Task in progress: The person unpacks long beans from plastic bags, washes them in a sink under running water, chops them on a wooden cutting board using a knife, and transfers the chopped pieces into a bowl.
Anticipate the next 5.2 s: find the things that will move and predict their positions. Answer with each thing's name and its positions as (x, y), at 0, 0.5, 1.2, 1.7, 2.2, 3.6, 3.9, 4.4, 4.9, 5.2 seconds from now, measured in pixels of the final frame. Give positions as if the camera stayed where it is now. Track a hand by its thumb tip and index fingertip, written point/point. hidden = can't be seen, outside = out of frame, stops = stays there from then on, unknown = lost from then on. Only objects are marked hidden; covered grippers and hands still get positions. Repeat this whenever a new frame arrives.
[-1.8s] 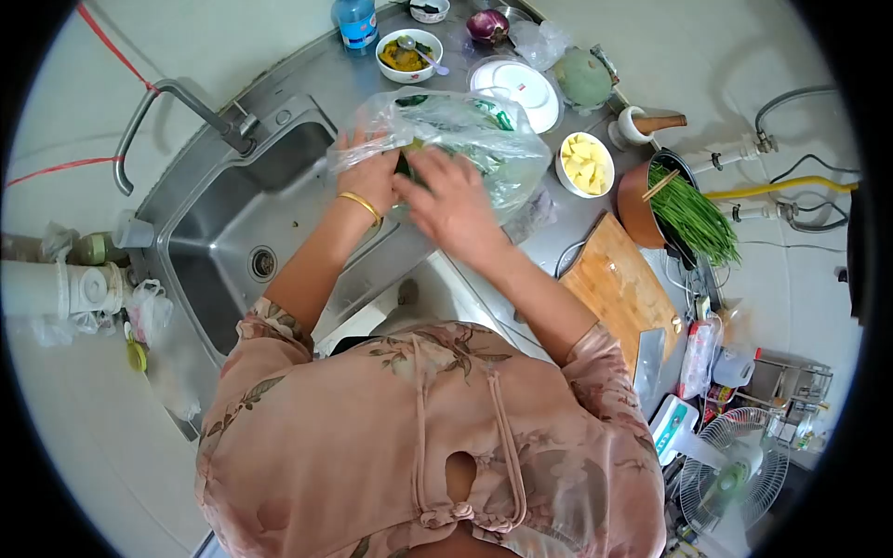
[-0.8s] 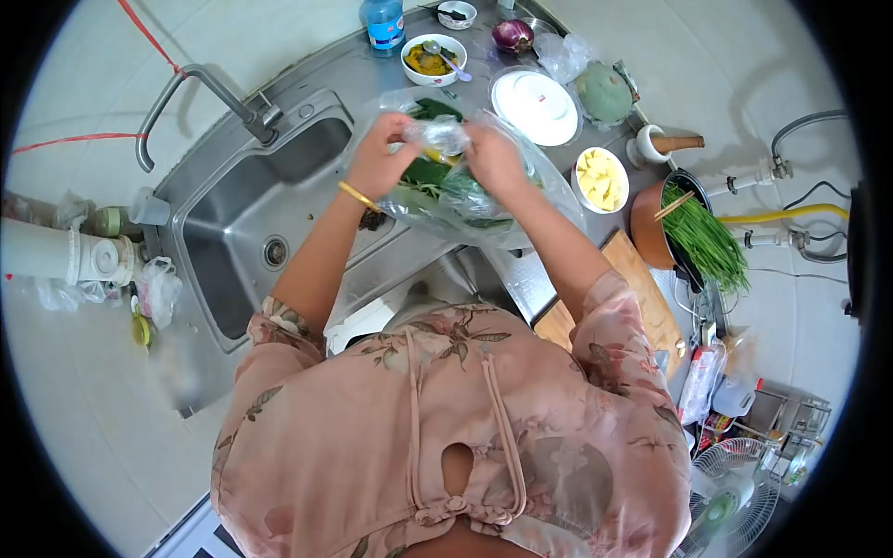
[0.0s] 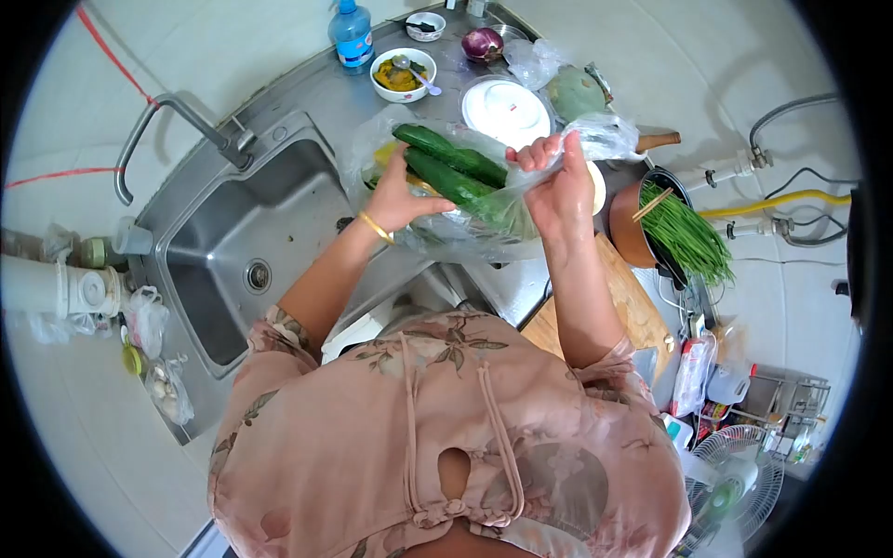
clear bag of cucumbers: (474, 181) (484, 175) (552, 223) (580, 230) (487, 217) (486, 213) (486, 217) (484, 216) (502, 214) (510, 196)
left hand: (448, 206)/(418, 139) (466, 194)/(447, 140) (544, 213)/(535, 158) (579, 245)/(570, 183) (452, 241)/(430, 199) (392, 210)/(385, 206) (378, 185)/(376, 184) (420, 169)/(421, 163) (410, 209)/(421, 198) (431, 221)/(450, 199)
right hand: (578, 130)/(555, 151) (466, 193)/(484, 144) (533, 226)/(559, 171) (575, 220)/(594, 188) (496, 235)/(519, 191) (465, 250)/(448, 207) (422, 262)/(417, 245) (443, 210)/(449, 179) (478, 172)/(481, 157) (486, 165)/(498, 143)

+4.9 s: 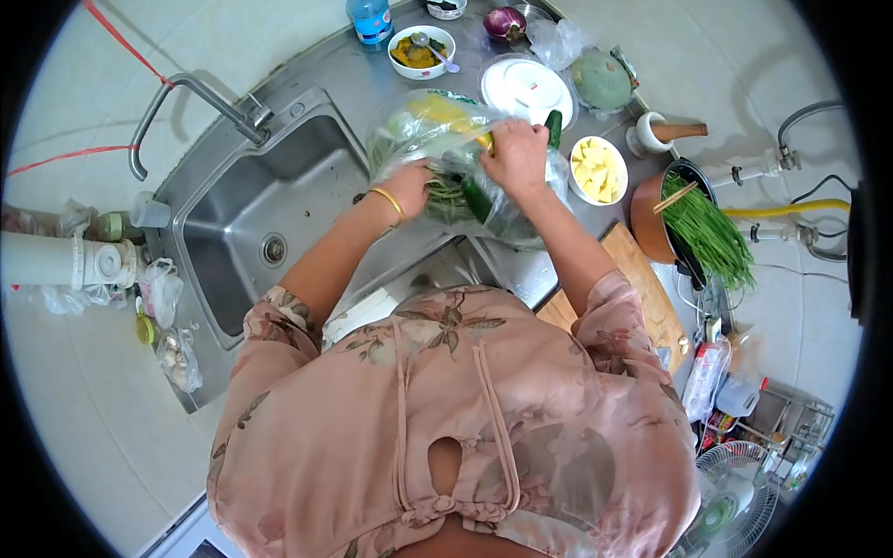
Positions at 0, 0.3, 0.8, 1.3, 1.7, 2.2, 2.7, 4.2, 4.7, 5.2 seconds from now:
large clear shopping bag with green print: (435, 142) (441, 146) (449, 149) (447, 153) (451, 157) (453, 153) (430, 141) (440, 158) (446, 161) (458, 152)
clear bag of cucumbers: (513, 195) (522, 177) (529, 180) (534, 178) (544, 179) (545, 179) (514, 238) stops
clear bag of slender green vegetables: hidden (486, 199) (476, 208) (485, 206) (498, 211) (488, 214) (467, 163) (579, 236) (560, 224) (572, 247)
left hand: (420, 186)/(433, 176) (442, 200)/(463, 178) (452, 181)/(441, 176) (446, 213)/(442, 201) (484, 227)/(482, 188) (452, 218)/(457, 192) (461, 145)/(457, 122) (443, 232)/(444, 224) (433, 142)/(432, 146) (469, 165)/(471, 149)
right hand: (491, 151)/(495, 136) (500, 144)/(514, 122) (482, 192)/(506, 132) (497, 171)/(508, 118) (504, 176)/(511, 125) (504, 174)/(508, 129) (493, 206)/(504, 164) (597, 227)/(597, 200) (575, 211)/(590, 184) (408, 182)/(399, 170)

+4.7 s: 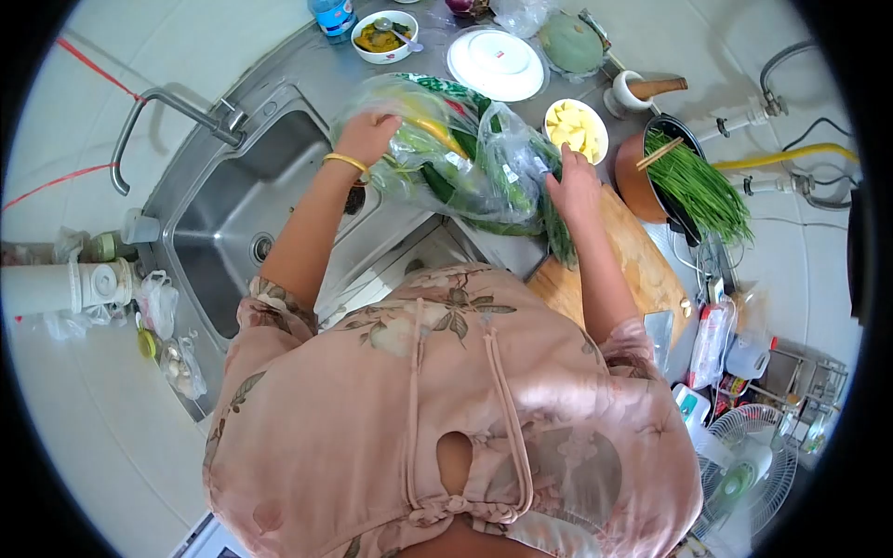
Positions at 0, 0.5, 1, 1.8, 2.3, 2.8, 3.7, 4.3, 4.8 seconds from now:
large clear shopping bag with green print: (412, 137) (419, 123) (420, 121) (421, 123) (410, 113) (461, 170) (409, 150) stops
clear bag of slender green vegetables: (537, 188) (557, 208) stops
bunch of long green beans: (398, 165) (396, 160) (395, 156) (466, 148) (457, 146) (434, 113) (552, 14) (501, 172) (611, 366)
clear plastic wrap: hidden hidden hidden hidden hidden (434, 108) (581, 39) (507, 160) (592, 338)
left hand: (394, 118)/(396, 123) (425, 133)/(429, 117) (387, 133)/(392, 127) (401, 137)/(409, 104) (397, 148)/(407, 118) (405, 137)/(406, 94) (367, 141)/(384, 153) (358, 78)/(412, 29) (614, 301)/(644, 242)
right hand: (552, 173)/(565, 144) (377, 162)/(368, 152) (403, 163)/(402, 154) (548, 158)/(540, 155) (424, 178)/(425, 134) (479, 132)/(471, 110) (669, 98)/(642, 65) (568, 295)/(555, 269) (634, 350)/(656, 330)

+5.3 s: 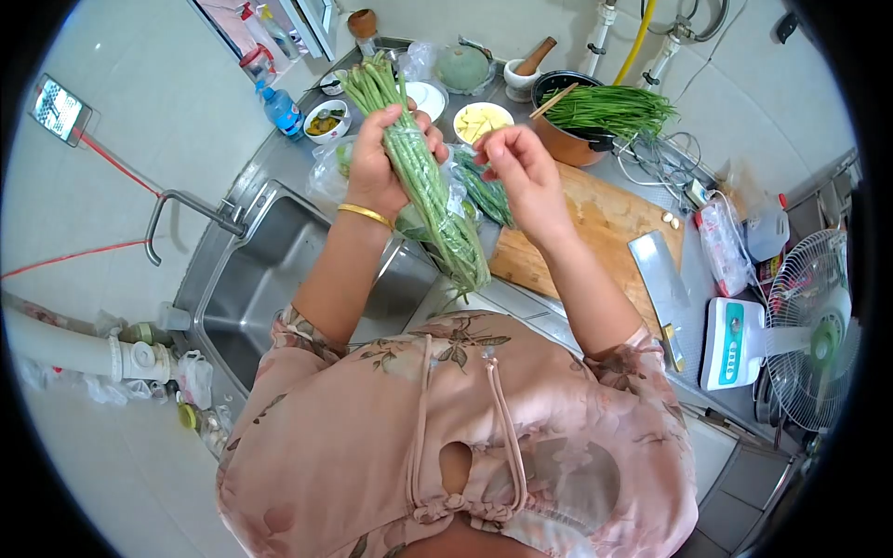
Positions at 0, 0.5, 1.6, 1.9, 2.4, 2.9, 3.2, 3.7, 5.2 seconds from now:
bunch of long green beans: (426, 181) (436, 182) (433, 200) (441, 191) (437, 188) (419, 198) (417, 210) (437, 209) (450, 200)
clear plastic wrap: (428, 184) (442, 182) (441, 203) (448, 198) (444, 184) (422, 203) (423, 210) (444, 202) (450, 190)
left hand: (392, 107)/(411, 108) (434, 138)/(441, 132) (446, 164)/(437, 159) (460, 177)/(450, 167) (451, 171)/(435, 154) (441, 207)/(433, 183) (423, 187)/(423, 159) (445, 199)/(448, 180) (469, 221)/(437, 167)
right hand: (480, 154)/(481, 145) (460, 206)/(468, 197) (452, 232)/(463, 221) (467, 216)/(479, 215) (457, 178)/(471, 175) (522, 146)/(527, 155) (454, 219)/(444, 205) (463, 207)/(459, 211) (467, 214)/(473, 214)

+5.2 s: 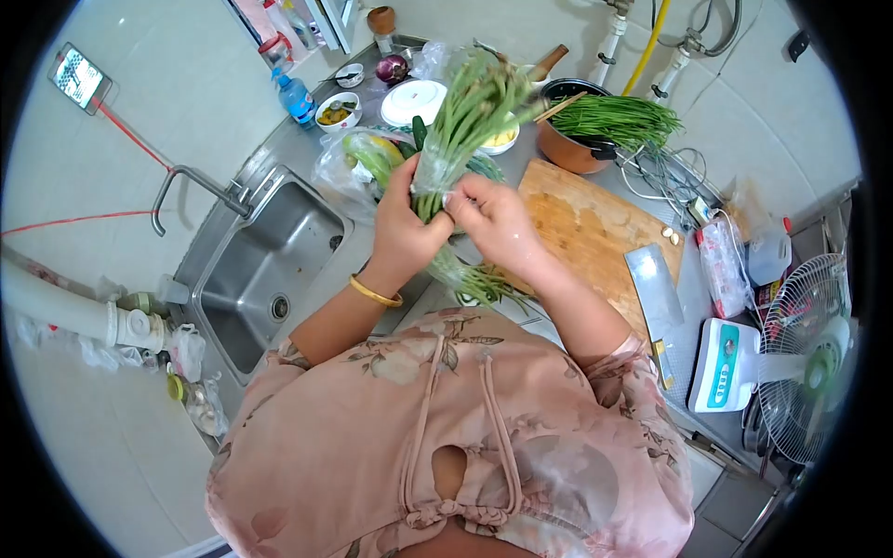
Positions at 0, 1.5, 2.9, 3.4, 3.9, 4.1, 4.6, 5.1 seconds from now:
bunch of long green beans: (435, 188) (415, 195) (427, 214) (422, 233) (438, 254) (329, 245) (331, 223) (285, 283)
clear plastic wrap: (437, 179) (408, 184) (433, 192) (444, 226) (468, 229) (662, 152) (406, 250) (331, 278)
left hand: (452, 210)/(426, 157) (431, 216)/(427, 185) (418, 232)/(403, 169) (413, 227)/(422, 189) (420, 260)/(428, 223) (342, 251)/(333, 224) (331, 205)/(325, 182) (271, 257)/(272, 255)
right hand: (451, 203)/(458, 205) (444, 195)/(438, 185) (451, 176)/(452, 182) (454, 212)/(454, 220) (497, 248)/(479, 232) (658, 149)/(651, 147) (427, 240)/(418, 237) (345, 225)/(341, 228)

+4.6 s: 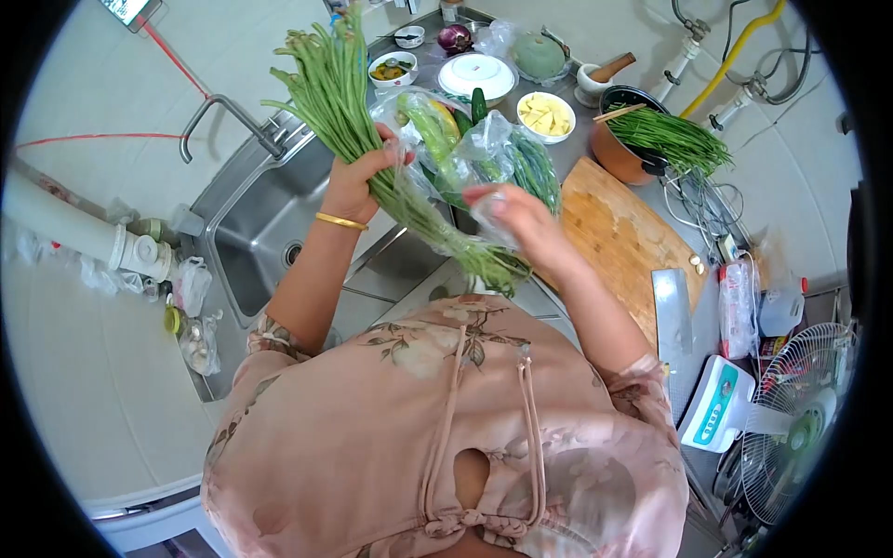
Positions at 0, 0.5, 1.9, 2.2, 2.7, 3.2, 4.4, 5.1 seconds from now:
bunch of long green beans: (386, 174) (328, 228) (149, 462) (153, 494) (177, 489) (181, 401) (427, 251) (439, 66)
clear plastic wrap: (486, 216) (391, 231) (246, 426) (248, 439) (248, 439) hidden hidden hidden
left hand: (391, 156)/(388, 130) (318, 197)/(319, 195) (127, 451)/(128, 450) (144, 483)/(141, 481) (164, 474)/(165, 472) (182, 396)/(185, 386) (438, 236)/(443, 237) (362, 21)/(371, 31)
right hand: (488, 212)/(476, 207) (403, 179)/(399, 182) (273, 419)/(278, 415) (258, 423)/(264, 420) (224, 413)/(227, 409) (167, 389)/(174, 391) (438, 215)/(445, 230) (797, 202)/(783, 194)

